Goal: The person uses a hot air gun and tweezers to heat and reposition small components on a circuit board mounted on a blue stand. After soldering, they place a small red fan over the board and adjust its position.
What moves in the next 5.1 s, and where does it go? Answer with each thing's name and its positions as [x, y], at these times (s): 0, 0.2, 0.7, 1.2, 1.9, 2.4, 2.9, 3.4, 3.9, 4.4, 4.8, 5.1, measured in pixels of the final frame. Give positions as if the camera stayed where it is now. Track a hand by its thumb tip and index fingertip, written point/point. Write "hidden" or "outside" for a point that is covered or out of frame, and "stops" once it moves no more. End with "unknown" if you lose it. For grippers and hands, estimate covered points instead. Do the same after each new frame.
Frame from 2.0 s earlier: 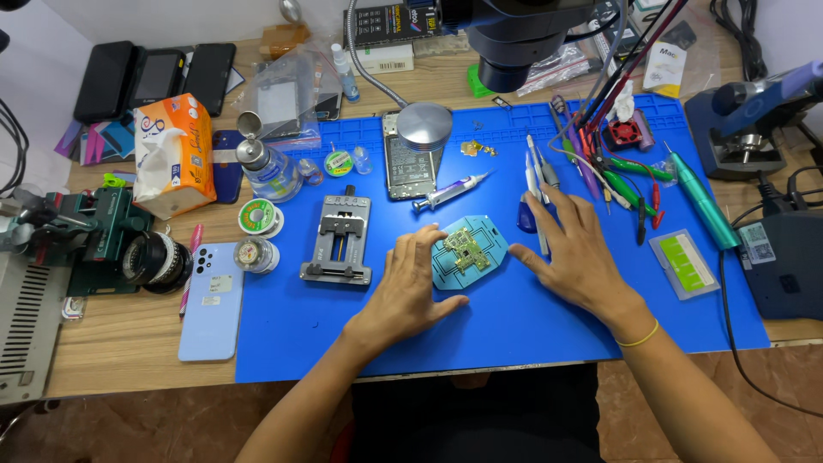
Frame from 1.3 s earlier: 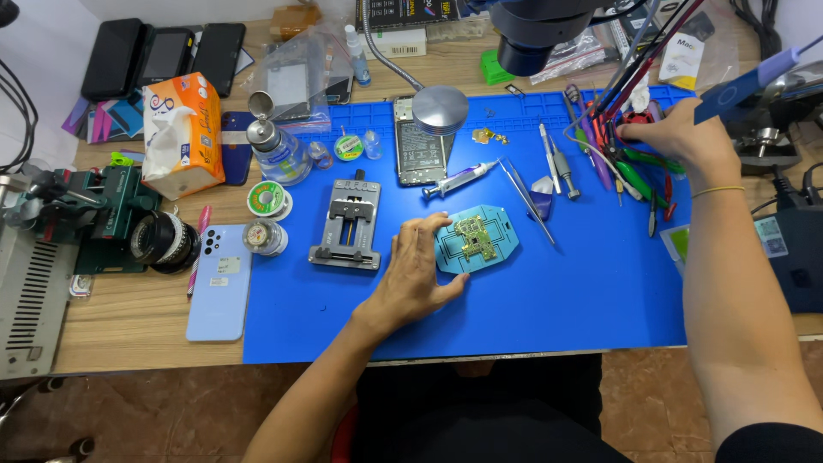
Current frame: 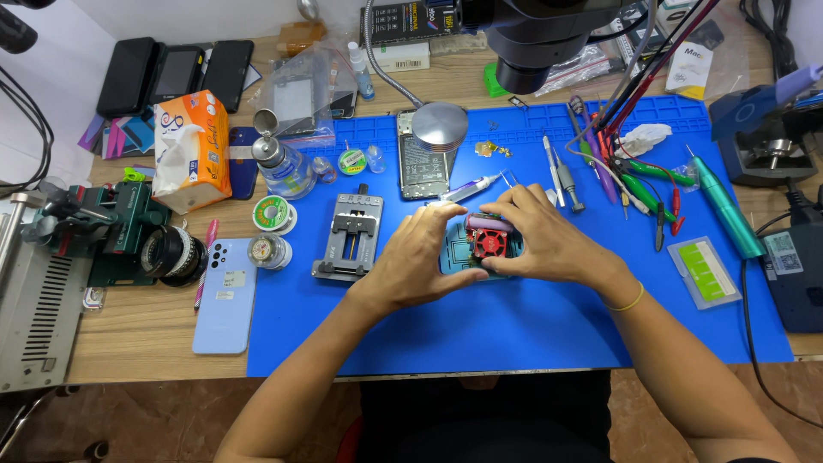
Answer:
small red fan with purple battery: [489, 239] [488, 240] [488, 238] [487, 240] [487, 240] [487, 240] [487, 240] [487, 240] [487, 240] [488, 234] [489, 237] [505, 222]
flux syringe with blue label: [468, 189] [468, 189] [468, 189] [468, 189] [468, 189] [480, 186] [477, 156] [473, 157] [509, 131] stops
metal tweezers: [509, 181] [509, 181] [509, 181] [509, 181] [509, 181] [544, 193] [527, 127] [529, 144] stops
left hand: [484, 275]/[466, 210] [464, 235]/[462, 214] [451, 232]/[457, 220] [443, 231]/[457, 220] [434, 210]/[436, 197] [473, 190]/[464, 180] [480, 168]/[469, 171] [475, 148]/[473, 150] [444, 218]/[456, 202] [428, 214]/[445, 199] [438, 226]/[452, 212] [467, 271]/[470, 214]
right hand: [485, 267]/[479, 213] [487, 262]/[485, 207] [489, 257]/[485, 208] [522, 195]/[514, 192] [532, 182]/[533, 181] [545, 199]/[559, 202] [526, 143]/[540, 143] [464, 179]/[465, 162] [500, 150]/[513, 127] [475, 255]/[484, 197] [485, 262]/[479, 200] [496, 249]/[499, 185]

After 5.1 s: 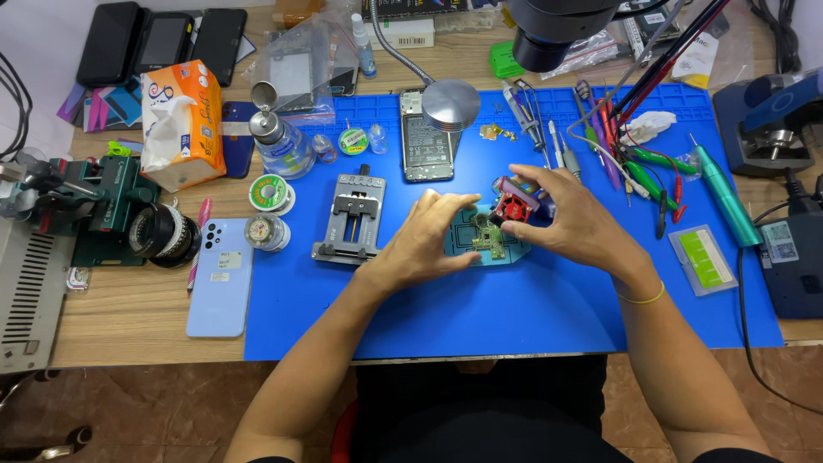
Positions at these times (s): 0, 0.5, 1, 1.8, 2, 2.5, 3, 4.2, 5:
small red fan with purple battery: [514, 206] [497, 222] [498, 225] [500, 225] [508, 216] [496, 222] stops
slim silver craft knife: [557, 147] [557, 147] [557, 147] [557, 147] [557, 147] [557, 147] [557, 147] [557, 147] [555, 119]
gray precision screwdriver: [571, 162] [571, 162] [571, 162] [571, 162] [571, 162] [571, 162] [571, 162] [598, 136] [608, 111]
right hand: [506, 232]/[511, 167] [496, 246]/[492, 184] [494, 253]/[494, 181] [498, 250]/[494, 180] [503, 241]/[503, 170] [490, 245]/[491, 178] [484, 246]/[493, 183] [586, 155]/[594, 139] [543, 157]/[547, 142]

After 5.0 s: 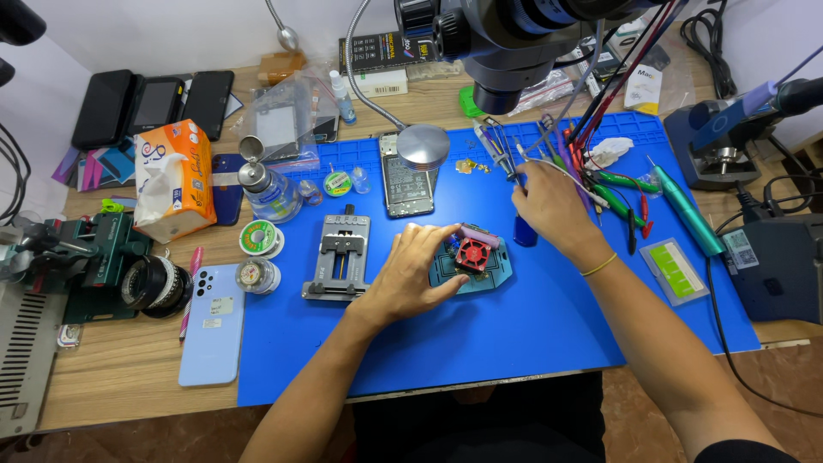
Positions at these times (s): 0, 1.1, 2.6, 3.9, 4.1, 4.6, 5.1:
small red fan with purple battery: [473, 251] [473, 251] [476, 246] [472, 245] [472, 245] [475, 243] [481, 234]
flux syringe with blue label: [495, 149] [520, 147] [525, 152] stops
metal tweezers: [509, 153] [528, 150] [534, 156] stops
slim silver craft knife: [521, 152] hidden [544, 173] stops
left hand: [463, 281]/[459, 227] [461, 281]/[459, 226] [462, 283]/[446, 243] [460, 272]/[452, 242] stops
right hand: [515, 186]/[518, 172] [524, 170]/[541, 171] [472, 266]/[469, 222] [469, 268]/[462, 211] [470, 267]/[462, 210] [472, 266]/[467, 208] [478, 256]/[478, 197]

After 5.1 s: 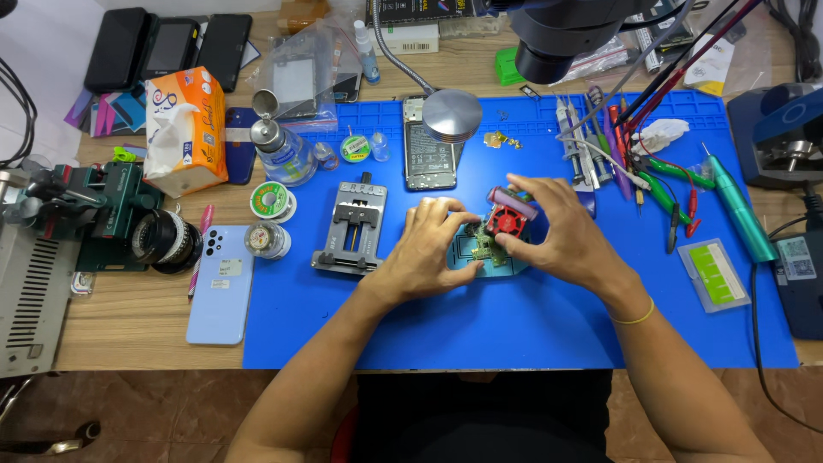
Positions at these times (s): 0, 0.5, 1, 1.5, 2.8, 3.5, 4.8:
small red fan with purple battery: [507, 217] [497, 232] stops
right hand: [501, 242]/[508, 177] [491, 256]/[490, 190] stops

